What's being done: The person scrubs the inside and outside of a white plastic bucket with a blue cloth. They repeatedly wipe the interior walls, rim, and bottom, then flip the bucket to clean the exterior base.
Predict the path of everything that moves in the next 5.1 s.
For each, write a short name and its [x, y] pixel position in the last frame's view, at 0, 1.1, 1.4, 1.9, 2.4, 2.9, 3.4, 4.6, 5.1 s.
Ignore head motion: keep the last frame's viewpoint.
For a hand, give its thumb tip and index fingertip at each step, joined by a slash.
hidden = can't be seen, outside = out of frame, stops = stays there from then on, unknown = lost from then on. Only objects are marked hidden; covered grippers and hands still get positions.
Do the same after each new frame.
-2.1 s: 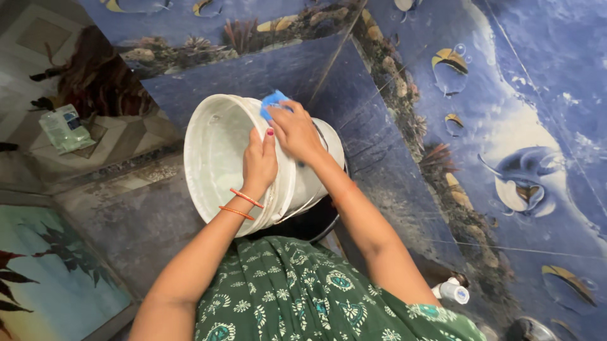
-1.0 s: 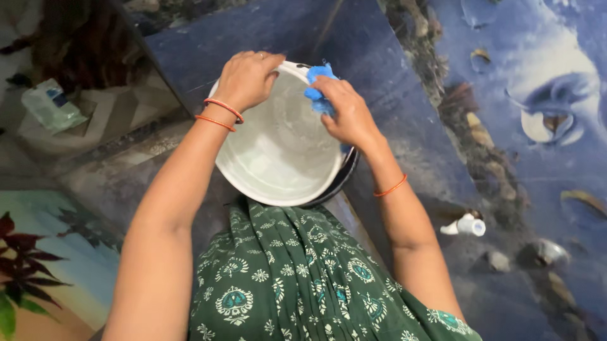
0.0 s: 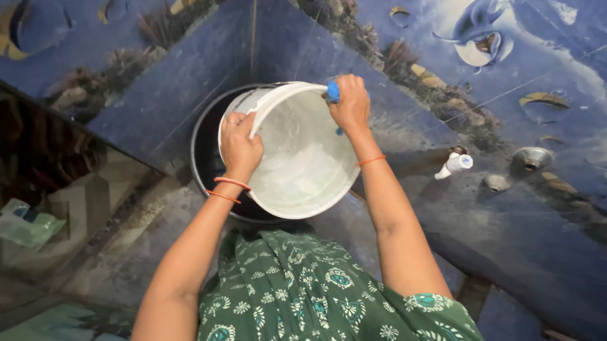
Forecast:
blue cloth: [335, 93] [288, 92] [326, 95] [335, 101] [319, 93] [294, 85] [332, 91] stops
right hand: [322, 95]/[331, 85] [278, 108]/[276, 105] [317, 97]/[318, 84] [328, 99]/[334, 91] [309, 98]/[306, 86] [282, 104]/[281, 101] [321, 91]/[329, 82] [314, 90]/[327, 79] [314, 88]/[324, 78]

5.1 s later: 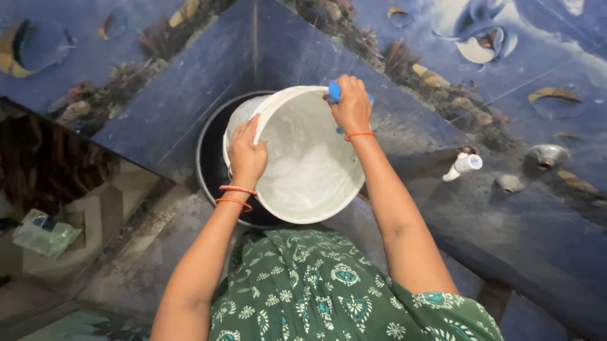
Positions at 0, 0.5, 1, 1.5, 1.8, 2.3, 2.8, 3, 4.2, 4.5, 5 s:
blue cloth: [339, 93] [322, 86] [296, 93] [336, 92] [275, 96] [306, 83] [328, 85] [277, 90] [322, 83] [309, 90] [277, 97]
left hand: [258, 140]/[258, 114] [252, 143]/[253, 116] [257, 145]/[261, 118] [247, 147]/[244, 119] [257, 147]/[256, 119] [262, 143]/[261, 115] [260, 142]/[259, 114] [261, 141]/[260, 113] [252, 146]/[247, 115] [256, 146]/[261, 118] [255, 145]/[258, 115]
right hand: [322, 93]/[332, 83] [305, 93]/[304, 83] [283, 111]/[280, 108] [325, 96]/[333, 85] [267, 115]/[266, 113] [292, 95]/[290, 88] [312, 92]/[318, 76] [278, 103]/[273, 97] [316, 87]/[312, 81] [300, 105]/[295, 100] [272, 114]/[270, 110]

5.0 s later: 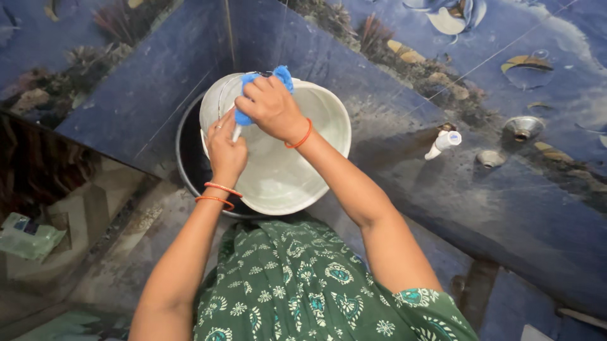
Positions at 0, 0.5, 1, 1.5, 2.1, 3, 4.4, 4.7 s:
blue cloth: [258, 90] [284, 83] [324, 88] [331, 92] [338, 97] [307, 79] [278, 80] [337, 88]
right hand: [254, 108]/[251, 103] [275, 99]/[267, 87] [310, 89]/[320, 75] [313, 92]/[327, 81] [323, 94]/[337, 84] [292, 87]/[293, 73] [272, 95]/[263, 86] [323, 92]/[337, 79]

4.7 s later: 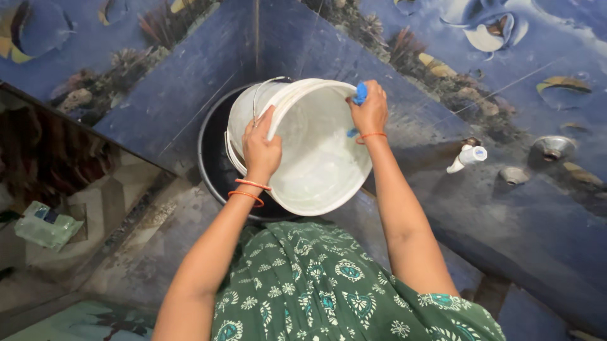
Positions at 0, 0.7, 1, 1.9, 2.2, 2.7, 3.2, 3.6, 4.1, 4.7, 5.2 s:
blue cloth: [360, 95] [357, 95] [306, 85] [338, 84] [329, 84] [354, 93] [330, 83] [305, 81] [358, 96] [337, 92] [295, 93]
left hand: [272, 136]/[271, 106] [272, 137]/[271, 108] [271, 139]/[271, 109] [269, 139]/[268, 109] [269, 137]/[267, 108] [270, 137]/[269, 107] [267, 139]/[267, 110] [265, 138]/[265, 108] [268, 141]/[264, 111] [261, 140]/[267, 112] [262, 138]/[269, 112]
right hand: [346, 98]/[361, 86] [343, 98]/[357, 85] [298, 100]/[292, 90] [328, 89]/[329, 76] [317, 88]/[313, 75] [342, 98]/[356, 85] [318, 86]/[315, 75] [291, 96]/[286, 87] [346, 98]/[360, 91] [328, 94]/[327, 85] [287, 107]/[281, 100]

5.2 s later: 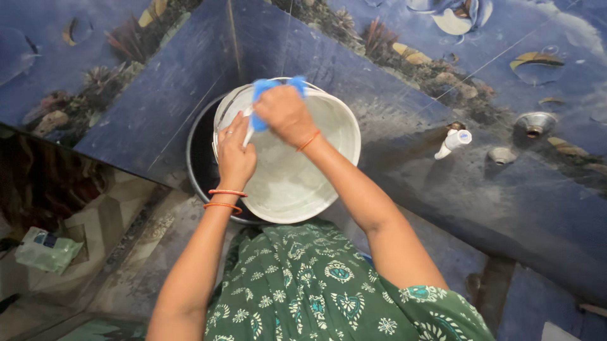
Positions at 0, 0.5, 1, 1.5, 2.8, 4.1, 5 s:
blue cloth: [271, 97] [292, 87] [336, 100] [324, 93] [322, 92] [337, 97] [304, 82]
right hand: [265, 112]/[258, 106] [279, 106]/[273, 92] [324, 102]/[336, 89] [315, 92]/[317, 78] [312, 94]/[315, 81] [323, 97]/[335, 84] [291, 97]/[284, 84]

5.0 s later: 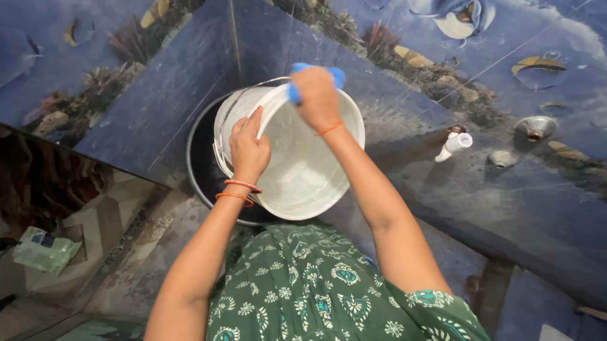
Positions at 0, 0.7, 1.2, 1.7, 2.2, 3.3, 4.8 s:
white plastic bucket: [291, 150] [301, 149] [288, 148] [289, 146] [289, 146] [289, 150] [255, 109]
blue cloth: [311, 81] [320, 77] [335, 96] [318, 86] [294, 81] [276, 139] [295, 108]
left hand: [259, 137]/[259, 108] [255, 139]/[251, 109] [248, 139]/[252, 110] [246, 140]/[248, 111] [248, 137]/[251, 109] [230, 134]/[233, 107] [192, 136]/[177, 101]
right hand: [297, 95]/[291, 82] [312, 88]/[306, 80] [324, 96]/[330, 84] [310, 94]/[306, 79] [290, 95]/[282, 80] [281, 154]/[270, 136] [305, 100]/[299, 96]

